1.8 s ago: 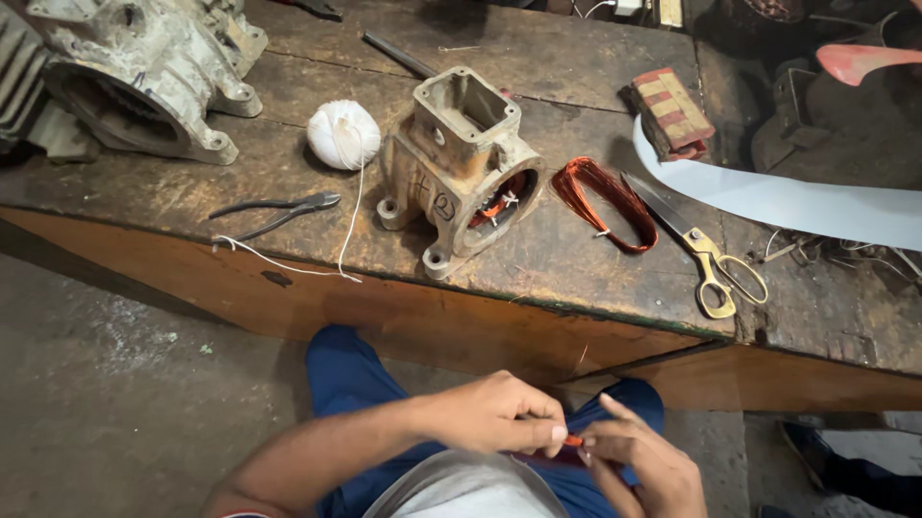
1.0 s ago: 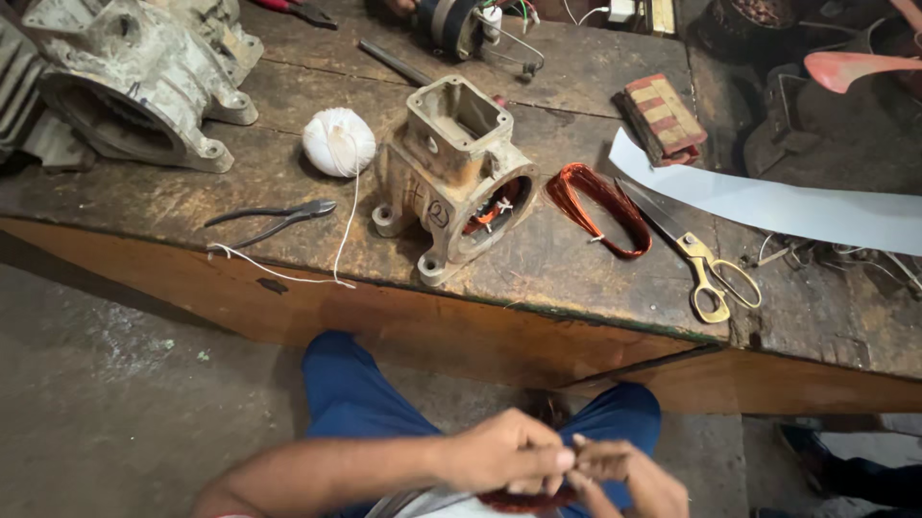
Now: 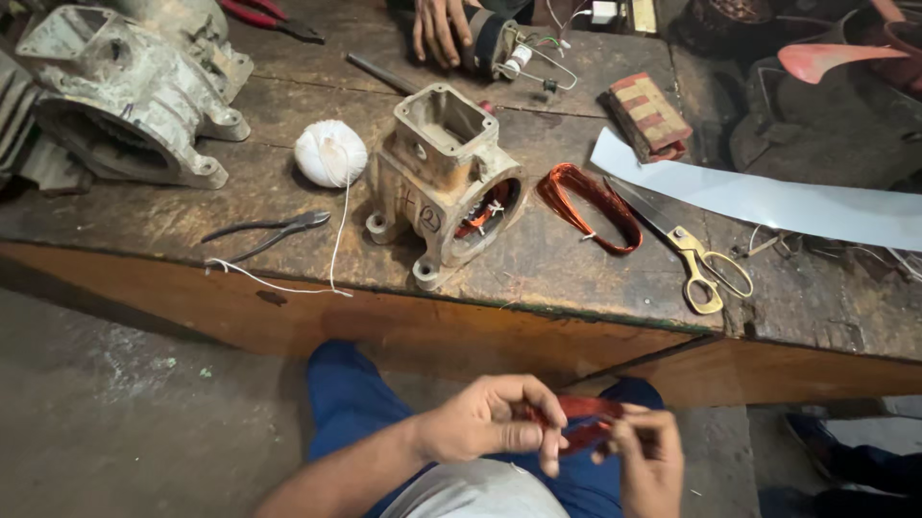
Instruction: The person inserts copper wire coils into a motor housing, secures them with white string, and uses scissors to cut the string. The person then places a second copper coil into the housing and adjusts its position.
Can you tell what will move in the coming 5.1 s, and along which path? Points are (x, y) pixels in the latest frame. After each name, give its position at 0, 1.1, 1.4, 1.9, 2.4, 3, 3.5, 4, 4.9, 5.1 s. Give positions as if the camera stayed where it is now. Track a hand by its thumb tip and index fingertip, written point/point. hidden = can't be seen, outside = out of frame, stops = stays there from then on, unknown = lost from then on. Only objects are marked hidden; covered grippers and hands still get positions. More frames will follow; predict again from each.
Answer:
copper wire coil: (582, 420) (561, 363) (546, 374) (545, 372) (551, 376) (546, 331) (560, 254) (540, 240) (531, 294) (529, 270)
left hand: (542, 438)/(564, 424) (526, 360)/(546, 315) (529, 381)/(575, 355) (529, 387)/(570, 360) (549, 385)/(578, 351) (532, 355)/(544, 372) (411, 242)/(420, 242) (336, 172)/(327, 133) (506, 310)/(504, 267) (451, 268)/(444, 243)
right hand: (620, 419)/(625, 413) (550, 405)/(591, 343) (535, 430)/(565, 365) (580, 403)/(565, 370) (570, 410)/(567, 372) (535, 369)/(545, 358) (546, 290)/(572, 286) (525, 275)/(545, 274) (509, 328)/(525, 315) (519, 297)/(546, 291)

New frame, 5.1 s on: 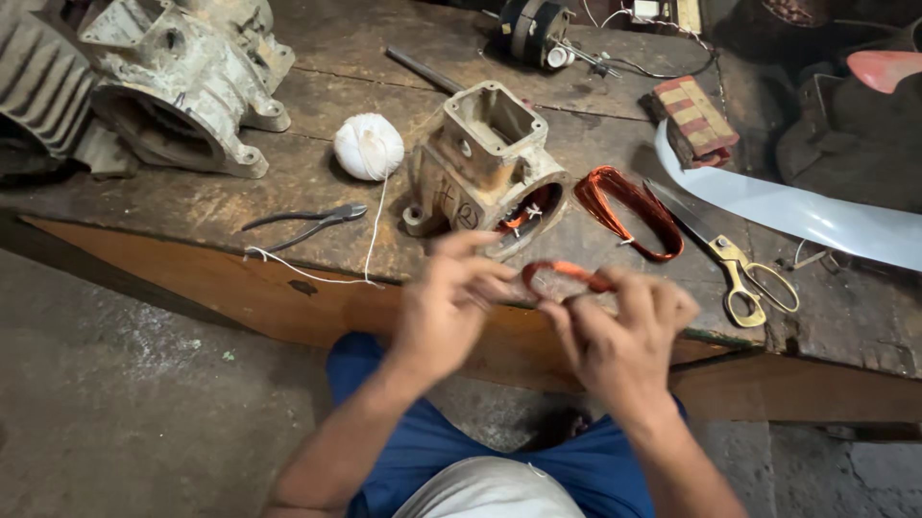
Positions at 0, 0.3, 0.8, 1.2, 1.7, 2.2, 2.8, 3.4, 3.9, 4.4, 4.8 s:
copper wire coil: (562, 279) (540, 220) (535, 217) (544, 214) (556, 209) (547, 226) (554, 204) (548, 207) (556, 201) (551, 206) (548, 208)
ball of white string: (369, 147) (370, 142) (325, 153) stops
left hand: (484, 276)/(478, 250) (393, 188)/(397, 134) (420, 147)/(422, 133) (467, 161)/(485, 152) (476, 166)/(498, 154) (501, 141)/(530, 119) (503, 143)/(533, 118) (503, 140)/(531, 114) (503, 137)/(534, 111) (502, 138)/(533, 114) (494, 153)/(524, 133)
right hand: (551, 306)/(579, 302) (537, 243)/(562, 243) (529, 235)/(539, 228) (544, 255)/(549, 246) (550, 243)/(544, 217) (541, 248)/(539, 218) (526, 234)/(534, 212) (535, 235)/(537, 211) (535, 232)/(540, 207) (536, 225)/(539, 211) (536, 224)/(539, 218)

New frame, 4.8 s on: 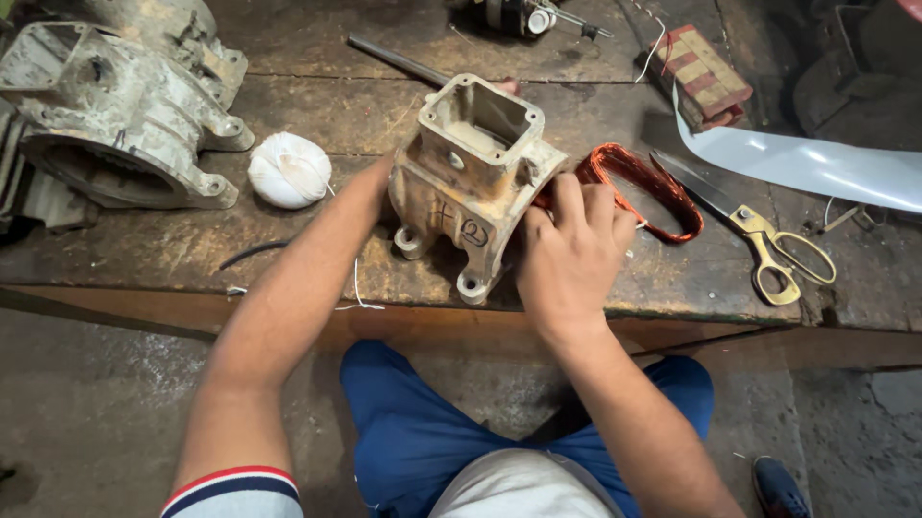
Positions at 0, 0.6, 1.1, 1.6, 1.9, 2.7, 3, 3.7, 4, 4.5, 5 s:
copper wire coil: (542, 201) (543, 207) (537, 200) (525, 207) (537, 194) (518, 195) (509, 193) (533, 191) (539, 187) (531, 183) (523, 178)
brass-handled scissors: (752, 224) (752, 224) (752, 224) (752, 224) (752, 224) (752, 224) (752, 224) (752, 224) (752, 224) (761, 240) (801, 281)
left hand: (474, 141)/(507, 109) (421, 113)/(474, 66) (431, 113)/(460, 122) (426, 112)/(453, 103) (424, 119)/(447, 121) (423, 109)/(450, 121) (432, 138)/(444, 108) (412, 104)/(440, 122) (431, 127)/(443, 100) (619, 221)/(627, 197) (651, 82)/(652, 56)
right hand: (530, 221)/(533, 213) (532, 242)/(531, 225) (514, 234)/(527, 223) (532, 244)/(526, 219) (521, 222)/(538, 223) (530, 248)/(510, 220) (531, 250)/(509, 219) (554, 250)/(518, 215) (555, 251)/(516, 213) (779, 276)/(780, 249) (779, 341)/(815, 333)

